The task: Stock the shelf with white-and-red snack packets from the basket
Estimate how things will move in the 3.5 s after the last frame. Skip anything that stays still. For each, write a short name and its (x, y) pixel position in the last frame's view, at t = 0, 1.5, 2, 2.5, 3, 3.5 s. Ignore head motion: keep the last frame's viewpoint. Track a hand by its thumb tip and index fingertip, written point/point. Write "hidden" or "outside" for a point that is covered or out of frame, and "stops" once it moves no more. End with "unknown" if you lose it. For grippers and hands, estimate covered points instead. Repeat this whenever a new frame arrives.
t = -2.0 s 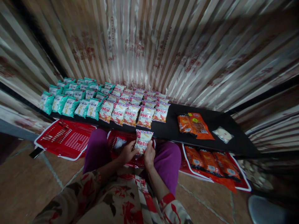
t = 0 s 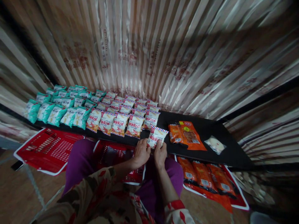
white-and-red snack packet: (156, 138) (151, 127) stops
right hand: (160, 141)/(157, 143) (155, 131)/(155, 128) (154, 130)/(157, 127) (154, 131)/(156, 128) (153, 131)/(156, 127) (155, 136)/(158, 132)

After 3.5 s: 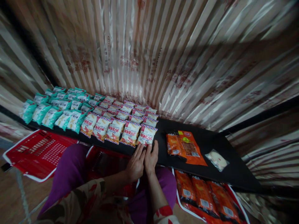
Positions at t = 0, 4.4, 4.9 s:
left hand: (144, 161)/(146, 150) (115, 171)/(115, 161) (115, 173)/(116, 162)
right hand: (151, 145)/(155, 141) (122, 165)/(121, 163) unknown

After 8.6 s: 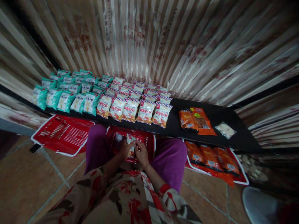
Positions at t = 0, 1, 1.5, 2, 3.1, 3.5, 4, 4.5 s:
white-and-red snack packet: (131, 146) (132, 146) (135, 144) (144, 141) (163, 132) (164, 127) (167, 124) (165, 122)
left hand: (137, 142)/(133, 141) (135, 141)/(135, 139) (133, 139)/(130, 137) (141, 138)/(140, 138) (158, 134)/(156, 129) (159, 134)/(156, 126) (162, 130)/(160, 123) (159, 129)/(157, 120)
right hand: (136, 146)/(133, 141) (137, 144)/(133, 144) (138, 146)/(137, 144) (147, 143)/(145, 142) (165, 134)/(163, 132) (165, 131)/(167, 126) (165, 128)/(168, 123) (162, 128)/(166, 123)

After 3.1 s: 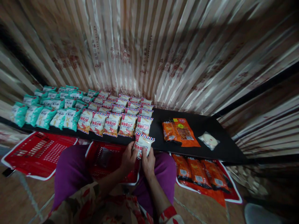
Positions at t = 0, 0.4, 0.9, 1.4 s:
white-and-red snack packet: (143, 146) (144, 140) (147, 137) (145, 135)
left hand: (136, 149)/(136, 143) (139, 148)/(136, 140) (141, 144)/(140, 136) (139, 142)/(138, 133)
right hand: (144, 148)/(144, 146) (143, 145)/(148, 139) (145, 141)/(149, 136) (142, 141)/(148, 135)

